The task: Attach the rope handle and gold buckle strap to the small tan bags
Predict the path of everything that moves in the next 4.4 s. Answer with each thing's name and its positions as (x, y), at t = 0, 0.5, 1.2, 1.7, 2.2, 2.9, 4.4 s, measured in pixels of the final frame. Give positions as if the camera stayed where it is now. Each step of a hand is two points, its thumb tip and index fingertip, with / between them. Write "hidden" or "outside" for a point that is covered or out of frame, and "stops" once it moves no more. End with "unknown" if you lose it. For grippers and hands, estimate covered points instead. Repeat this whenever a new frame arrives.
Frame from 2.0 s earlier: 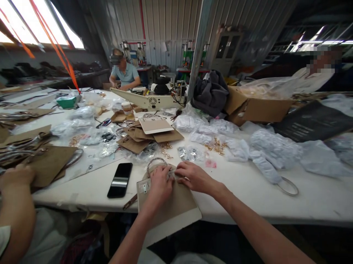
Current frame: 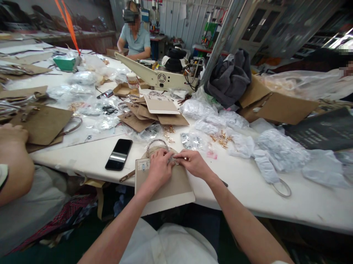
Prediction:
dark flat metal hand tool: (223, 182) (223, 182) (213, 164) (208, 160) (178, 155) (182, 155) (171, 146)
right hand: (177, 159)/(172, 158) (179, 160)/(172, 155) (205, 162)/(210, 161) (208, 143)/(208, 161) (179, 141)/(183, 156) (186, 132)/(191, 149) (170, 121)/(179, 136)

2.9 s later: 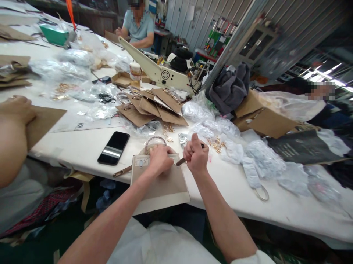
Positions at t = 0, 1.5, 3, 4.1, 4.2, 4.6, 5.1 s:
tan bag panel with rope handle: (160, 183) (160, 183) (158, 183) (151, 182) (150, 182) (152, 182) (153, 184)
dark flat metal hand tool: (189, 155) (178, 146) (184, 155) (128, 152) (127, 153) (129, 151) (130, 154)
left hand: (169, 159)/(173, 156) (171, 160)/(172, 156) (136, 152)/(138, 148) (134, 162)/(135, 163) stops
right hand: (194, 133)/(194, 150) (177, 119)/(183, 135) (185, 138)/(185, 155) (138, 143)/(143, 161) (137, 142)/(143, 160) (138, 140)/(144, 157) (141, 125)/(149, 143)

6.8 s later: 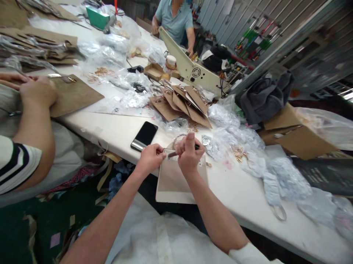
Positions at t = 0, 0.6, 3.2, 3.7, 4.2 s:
tan bag panel with rope handle: hidden hidden (193, 101) (194, 127) (197, 167)
dark flat metal hand tool: (183, 151) (203, 154) hidden (237, 192) (237, 192)
left hand: (164, 155)/(164, 155) (164, 154)/(164, 154) (134, 90)/(136, 91) (124, 91)/(125, 105) (170, 146)/(169, 145)
right hand: (193, 135)/(188, 152) (230, 131)/(217, 150) (199, 101)/(206, 102) unknown

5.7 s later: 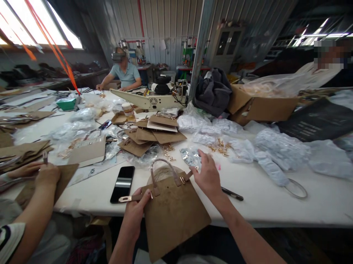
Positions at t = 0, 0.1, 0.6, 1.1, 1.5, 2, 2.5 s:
small gold buckle fitting: hidden hidden (171, 158) (172, 155) (170, 178) (170, 186) (170, 187)
right hand: (190, 165)/(192, 153) (184, 161)/(182, 156) (170, 160)/(171, 162) (172, 158)/(171, 155) (173, 180)/(168, 176) (174, 188)/(170, 189) (173, 189)/(169, 189)

